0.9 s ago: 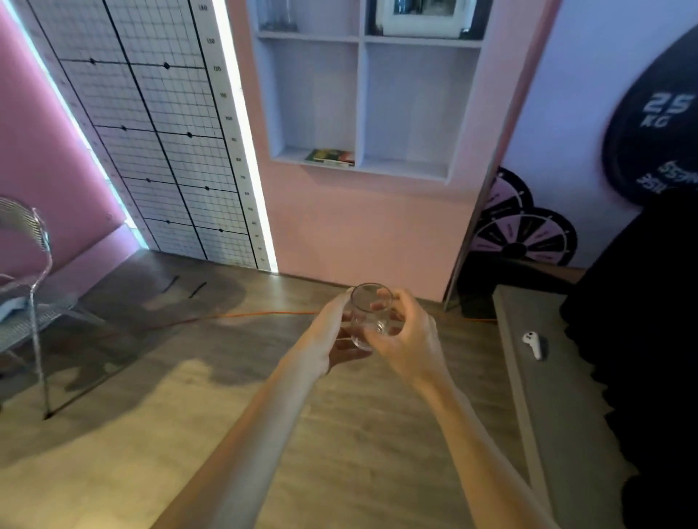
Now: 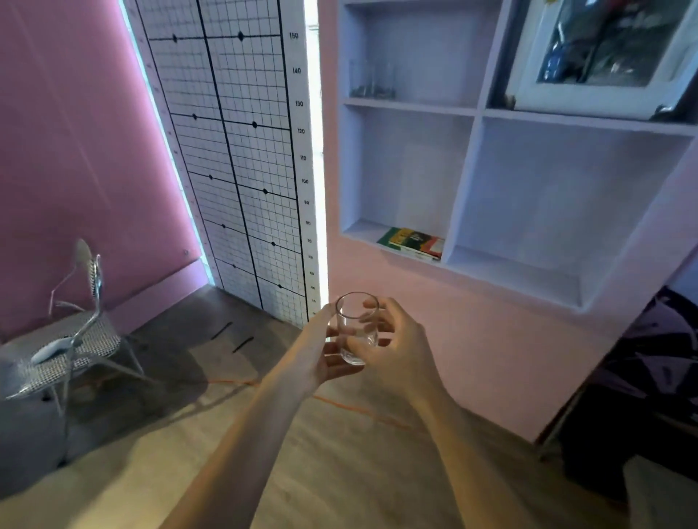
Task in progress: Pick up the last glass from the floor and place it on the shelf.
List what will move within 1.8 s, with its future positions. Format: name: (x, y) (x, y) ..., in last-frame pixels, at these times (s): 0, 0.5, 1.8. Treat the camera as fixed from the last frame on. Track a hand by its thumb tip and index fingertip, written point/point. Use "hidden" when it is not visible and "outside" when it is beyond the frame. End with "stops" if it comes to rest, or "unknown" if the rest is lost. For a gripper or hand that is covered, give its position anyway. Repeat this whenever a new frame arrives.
clear drinking glass: (357, 327) (319, 203) (383, 81)
left hand: (347, 303)/(359, 330) (312, 180)/(325, 215) (355, 70)/(363, 83)
right hand: (338, 338)/(358, 306) (302, 209)/(321, 185) (372, 84)/(391, 78)

